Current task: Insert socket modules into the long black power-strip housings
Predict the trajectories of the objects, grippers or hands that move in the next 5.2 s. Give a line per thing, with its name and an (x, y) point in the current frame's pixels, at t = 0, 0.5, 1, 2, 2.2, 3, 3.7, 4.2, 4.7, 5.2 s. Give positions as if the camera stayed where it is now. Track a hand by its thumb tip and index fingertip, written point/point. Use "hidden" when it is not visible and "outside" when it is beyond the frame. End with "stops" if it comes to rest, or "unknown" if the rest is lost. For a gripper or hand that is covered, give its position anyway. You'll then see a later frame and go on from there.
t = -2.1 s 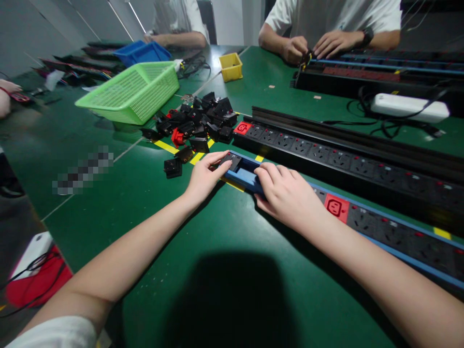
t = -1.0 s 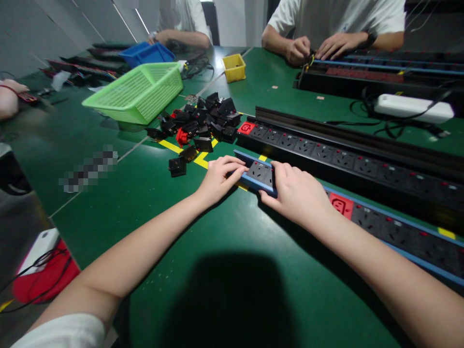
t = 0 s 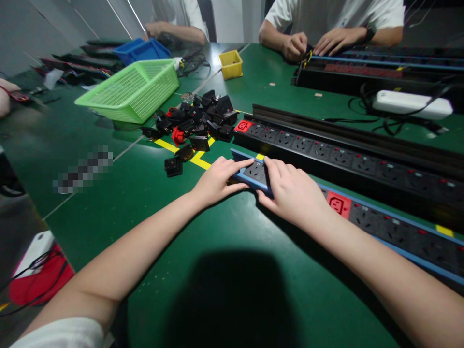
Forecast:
black socket module: (256, 171) (258, 169) (271, 173) stops
black socket module: (199, 142) (199, 142) (199, 142) (199, 142) (202, 143) (211, 149) (219, 147) (218, 147) (225, 151) (223, 151)
row of black and red socket modules: (338, 204) (337, 205) (364, 219) stops
left hand: (248, 188)/(252, 159) (230, 159)/(230, 148) (230, 160)/(232, 151) (223, 154)/(226, 145) (216, 149)/(214, 134) (218, 154)/(220, 142) (222, 155)/(201, 130) (225, 160)/(215, 137) (229, 162)/(221, 142) (231, 163)/(220, 141)
right hand: (260, 190)/(265, 160) (262, 192)/(243, 170) (263, 189)/(259, 183) stops

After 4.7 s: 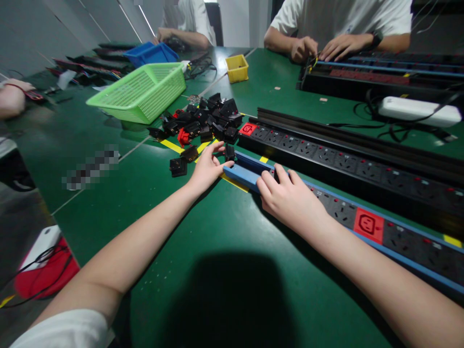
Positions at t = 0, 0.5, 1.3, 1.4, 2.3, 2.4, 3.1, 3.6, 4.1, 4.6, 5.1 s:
black socket module: (229, 153) (227, 153) (221, 147) (223, 148) (224, 157) (225, 157) (226, 157) (230, 158) (236, 161) (240, 163) (258, 172)
left hand: (233, 164)/(225, 144) (235, 165)/(225, 144) (230, 157)/(218, 140) (229, 159)/(220, 141) (224, 167)/(228, 146) (225, 167)/(229, 147) (226, 170)/(229, 145) (225, 170)/(230, 149) (232, 167)/(230, 156) (236, 164)/(235, 158) (246, 190)/(253, 164)
right hand: (265, 191)/(263, 183) (265, 192)/(263, 183) (266, 192)/(263, 183) (265, 192)/(263, 183) (264, 191)/(262, 182) (264, 191)/(262, 182) (265, 192)/(263, 182) (265, 191)/(263, 182) (266, 191)/(262, 181) (265, 191)/(274, 165) (264, 192)/(273, 163)

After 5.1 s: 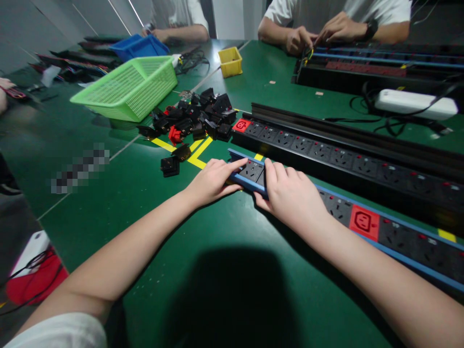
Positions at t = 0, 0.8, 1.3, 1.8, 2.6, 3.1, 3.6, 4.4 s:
black socket module: (252, 170) (253, 171) (257, 170) (258, 169) (272, 173) stops
black socket module: (181, 153) (181, 153) (181, 153) (181, 153) (181, 153) (181, 153) (188, 151) (199, 148)
row of black and red socket modules: (364, 221) (364, 221) (364, 222) (367, 224) (408, 239) (407, 240) stops
left hand: (241, 189)/(247, 162) (243, 186)/(248, 163) (224, 159)/(222, 142) (225, 157)/(225, 148) (225, 159)/(228, 152) (223, 160)/(229, 154) (212, 150)/(205, 133) (212, 150)/(205, 139)
right hand: (259, 190)/(268, 160) (259, 190)/(267, 159) (260, 194)/(241, 170) (259, 194)/(243, 171) (260, 189)/(259, 184) stops

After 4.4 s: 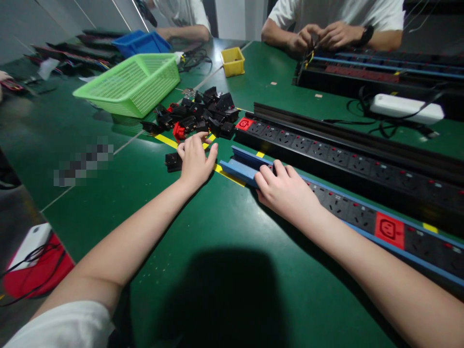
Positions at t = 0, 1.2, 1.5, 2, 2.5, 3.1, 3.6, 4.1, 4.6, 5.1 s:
black socket module: (202, 145) (216, 152) (216, 151) (213, 151) (216, 152) (213, 153) (223, 153) stops
left hand: (216, 146)/(209, 136) (211, 149)/(213, 136) (214, 150)/(216, 139) (219, 151)/(216, 143) (221, 150)/(222, 142) (218, 147)/(218, 143) (220, 143)/(225, 139) stops

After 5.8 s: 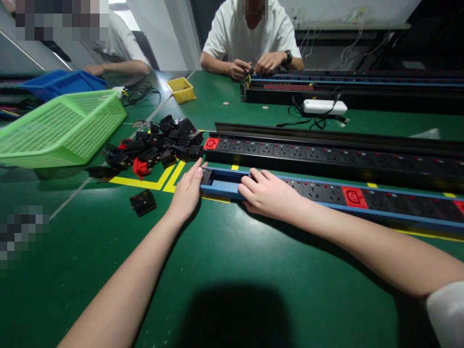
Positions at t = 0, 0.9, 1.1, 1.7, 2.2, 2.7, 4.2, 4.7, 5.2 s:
black socket module: (205, 176) (211, 177) (210, 177) (212, 177) (237, 181) (237, 181) (250, 178) stops
row of black and red socket modules: (355, 197) (355, 197) (355, 197) (355, 197) (355, 197) (354, 197) (372, 197) (376, 199) (376, 200)
left hand: (203, 170)/(204, 159) (208, 176)/(209, 163) (211, 177)/(208, 164) (211, 177)/(201, 182) (222, 189)/(229, 180) (214, 183)/(217, 176) (199, 172)/(202, 171) (202, 173)/(205, 174) (201, 178)/(203, 177)
right hand: (246, 199)/(245, 192) (243, 197)/(245, 166) (244, 197)/(245, 166) (243, 197)/(245, 164) (244, 199)/(241, 164) (246, 200)/(228, 168) (247, 194)/(237, 187) (245, 197)/(243, 190) (246, 196)/(243, 190)

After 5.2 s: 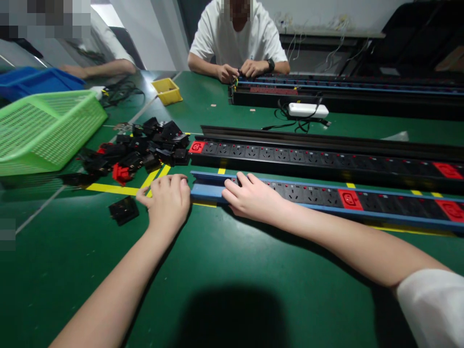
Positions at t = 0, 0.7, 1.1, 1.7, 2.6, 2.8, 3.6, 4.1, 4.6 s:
black socket module: (124, 211) (123, 211) (124, 209) (136, 196) (156, 178) (161, 176) (172, 178) stops
left hand: (185, 183)/(188, 182) (183, 182)/(181, 181) (184, 183)/(182, 182) (184, 184)/(179, 182) (184, 183)/(182, 179) (185, 183)/(184, 178) (184, 181)/(170, 168) (186, 183)/(170, 172) (176, 176)/(169, 172)

